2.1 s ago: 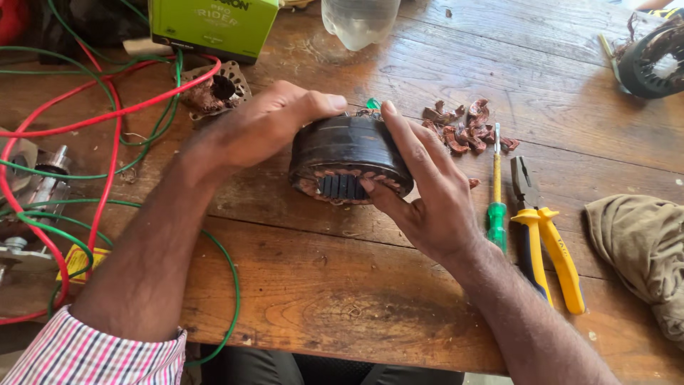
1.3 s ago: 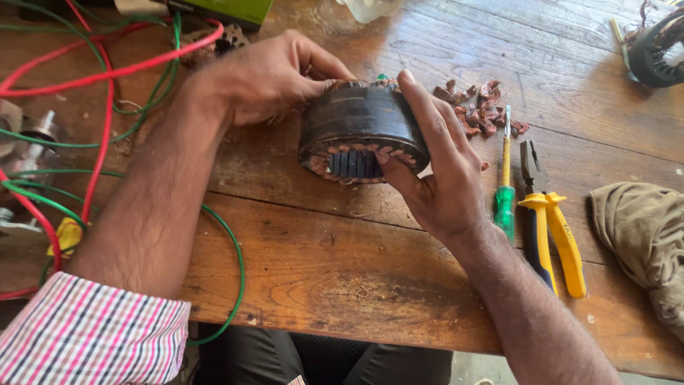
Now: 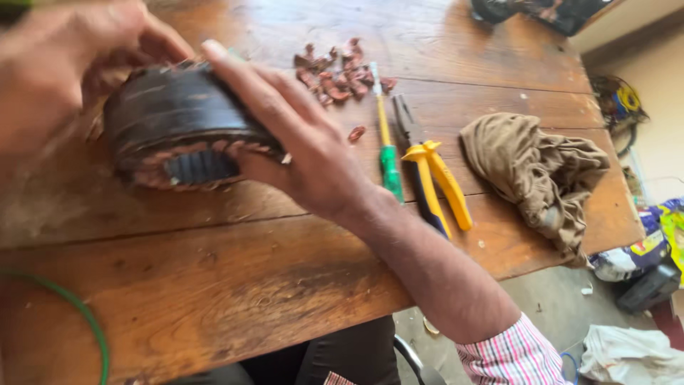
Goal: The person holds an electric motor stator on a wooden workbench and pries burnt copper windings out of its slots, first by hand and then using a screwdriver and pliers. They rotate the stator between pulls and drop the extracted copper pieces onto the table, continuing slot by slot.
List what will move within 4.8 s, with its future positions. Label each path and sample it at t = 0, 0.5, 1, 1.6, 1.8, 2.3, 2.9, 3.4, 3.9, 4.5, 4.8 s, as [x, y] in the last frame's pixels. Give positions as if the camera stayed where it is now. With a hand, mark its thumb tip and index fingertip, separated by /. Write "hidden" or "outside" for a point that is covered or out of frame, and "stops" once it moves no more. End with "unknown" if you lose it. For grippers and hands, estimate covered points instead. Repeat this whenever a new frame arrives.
black motor stator with cut copper windings: [190, 126] [187, 146] [230, 127] [243, 122] [244, 121] [252, 119] [260, 122] [264, 122] [270, 124] [275, 130] [279, 130]
long screwdriver with green handle and yellow shaft: [151, 108] [151, 108] [151, 108] [151, 108] [151, 108] [151, 108] [151, 108] [413, 103] [415, 228] [389, 175] [390, 171]
left hand: [122, 16]/[176, 67] [154, 67]/[189, 118] [174, 34]/[225, 123] [202, 40]/[247, 101] [204, 34]/[247, 105] [229, 48]/[258, 108] [231, 57]/[259, 114] [242, 56]/[273, 97] [251, 64]/[255, 90] [261, 92]/[253, 106] [271, 99]/[242, 119]
right hand: [226, 160]/[231, 70] [229, 184]/[239, 110] [257, 153]/[262, 72] [266, 141]/[271, 58] [267, 138]/[275, 62] [305, 144]/[313, 50] [356, 123]/[360, 112] [403, 53]/[390, 55] [348, 181]/[343, 181] [336, 149]/[321, 142] [335, 149]/[321, 144]

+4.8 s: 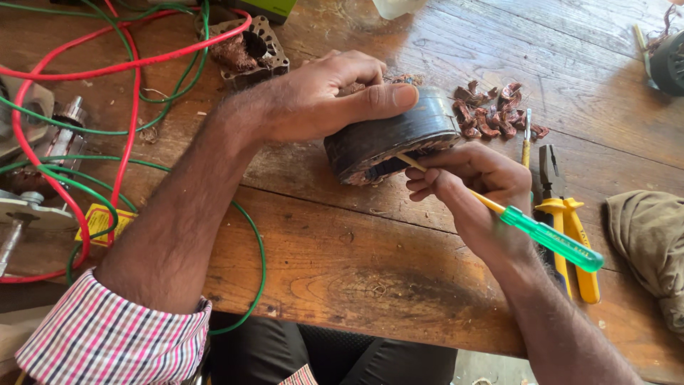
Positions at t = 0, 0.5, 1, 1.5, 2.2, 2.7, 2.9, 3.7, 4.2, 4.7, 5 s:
long screwdriver with green handle and yellow shaft: [499, 210] [506, 207] [499, 205] [501, 206] [501, 182] [501, 192] [498, 184] [491, 191] stops
left hand: [400, 100]/[361, 116] [398, 101]/[367, 119] [399, 104]/[371, 117] [400, 109]/[382, 118] [401, 112]/[389, 120] [401, 114]/[390, 121] [400, 114]/[386, 123] [397, 111]/[389, 120] [392, 107]/[388, 118] [393, 106]/[388, 116] [384, 116]/[376, 103]
right hand: [438, 171]/[425, 162] [440, 169]/[448, 168] [430, 178]/[427, 175] [434, 175]/[424, 174] [448, 162]/[429, 177] [440, 166]/[427, 175] [444, 161]/[425, 172] [448, 161]/[425, 174] [440, 163]/[418, 176] stops

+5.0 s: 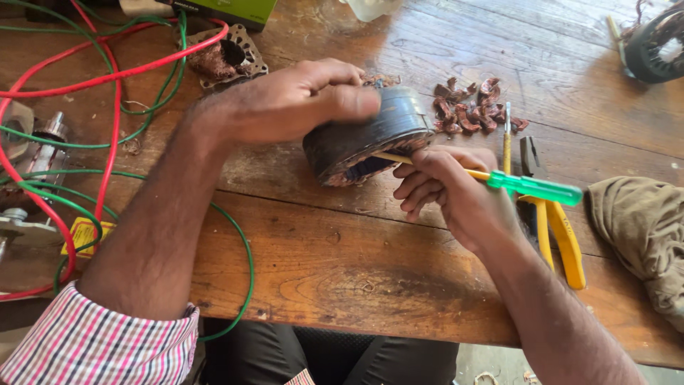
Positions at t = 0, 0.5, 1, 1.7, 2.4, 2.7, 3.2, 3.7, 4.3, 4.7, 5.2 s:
long screwdriver with green handle and yellow shaft: [478, 175] [500, 180] [460, 203] [490, 194] [478, 214] [474, 222] [470, 258] [443, 263] [442, 263] [457, 256] [565, 166]
left hand: [367, 107]/[360, 98] [361, 139]/[366, 106] [360, 131]/[363, 98] [360, 134]/[375, 103] [359, 138]/[376, 109] [361, 137]/[364, 88] [363, 142]/[361, 95] [360, 128]/[375, 126] [367, 125]/[381, 114] [369, 123]/[376, 127] [370, 121]/[383, 117]
right hand: [423, 154]/[407, 172] [446, 158]/[425, 172] [407, 170]/[394, 172] [426, 149]/[405, 156] [419, 165]/[413, 170] [417, 174]/[416, 180] [414, 207]/[416, 209] [404, 218]/[404, 209] [404, 210]/[403, 202] [424, 205]/[424, 195] [530, 146]/[585, 107]

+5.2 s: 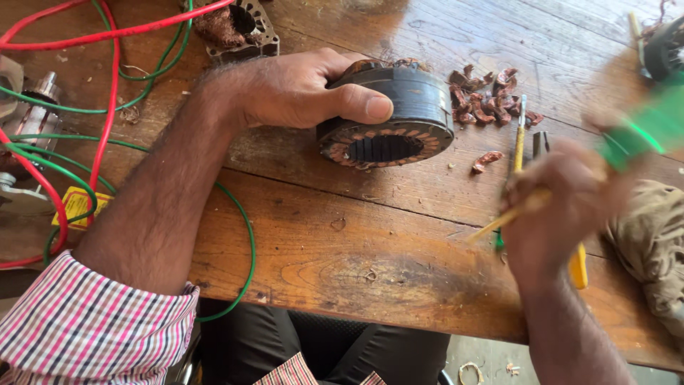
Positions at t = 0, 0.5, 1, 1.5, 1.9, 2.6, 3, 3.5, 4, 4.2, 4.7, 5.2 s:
black motor stator with cut copper windings: [386, 114] [391, 118] [403, 120] [398, 120] stops
long screwdriver with green handle and yellow shaft: [582, 173] [515, 207] stops
left hand: [381, 112]/[392, 107] [387, 112]/[396, 109] [399, 117]/[404, 116] [399, 118]/[399, 121] [398, 116]/[399, 120] [396, 120]/[400, 114] [398, 117]/[413, 94] [398, 115]/[409, 105] [401, 115]/[401, 109] [396, 115]/[394, 109] [392, 112]/[392, 106] [392, 114]/[400, 108]
right hand: [550, 150]/[613, 111] [466, 149]/[517, 135] [380, 182]/[376, 170] [386, 183]/[392, 163] [384, 181]/[388, 171] [397, 153]/[406, 146] [384, 179]/[391, 157] [380, 178]/[383, 162] [394, 154]/[393, 143] [391, 168]/[396, 142] [395, 140]/[401, 122] [382, 174]/[386, 159]

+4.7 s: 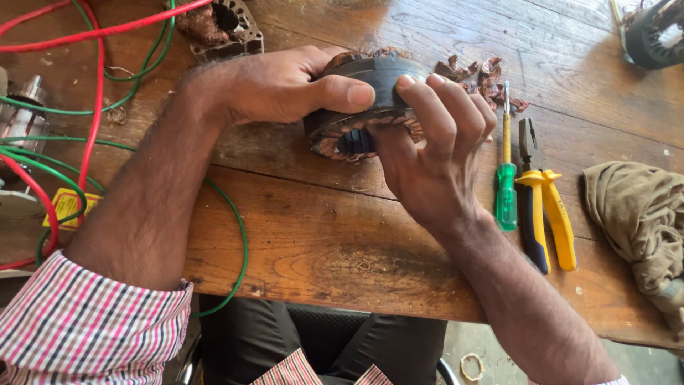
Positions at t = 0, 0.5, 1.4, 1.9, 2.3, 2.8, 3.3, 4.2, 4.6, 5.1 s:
black motor stator with cut copper windings: [369, 106] [368, 105] [365, 98] [362, 100] [350, 95] [367, 101] [372, 99] [411, 85] stops
left hand: [361, 97]/[368, 94] [361, 100]/[375, 95] [350, 93]/[358, 88] [349, 92]/[361, 82] [337, 89]/[315, 91] [358, 98]/[361, 94] [368, 93]/[379, 82] [430, 70]/[418, 92] [433, 70]/[421, 91] [429, 70]/[417, 87]
right hand: [370, 128]/[374, 109] [359, 161]/[362, 146] [380, 135]/[373, 126] [370, 127]/[374, 122] [371, 121]/[375, 108] [363, 147]/[373, 132] [370, 145]/[375, 127] [385, 148]/[392, 129] [390, 142]/[398, 126] [388, 140]/[393, 138]

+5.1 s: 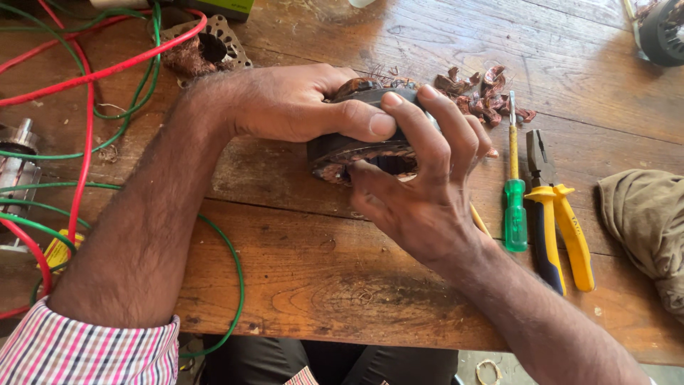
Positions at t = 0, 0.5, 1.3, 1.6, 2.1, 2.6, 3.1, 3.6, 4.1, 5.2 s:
left hand: [376, 129]/[379, 130] [379, 128]/[367, 139] [383, 121]/[379, 125] [384, 122]/[377, 131] [386, 118]/[383, 122] [385, 118]/[388, 127] [382, 115]/[382, 128] [372, 119]/[367, 130] [373, 114]/[370, 107] [372, 117]/[360, 110]
right hand: [351, 186]/[355, 185] [361, 166]/[378, 171] [365, 181]/[356, 178] [364, 180]/[362, 160] [363, 190]/[365, 184] [373, 154]/[374, 139] [366, 158]/[378, 140] [380, 149]/[383, 130] [379, 145]/[391, 123] [364, 171]/[386, 153]

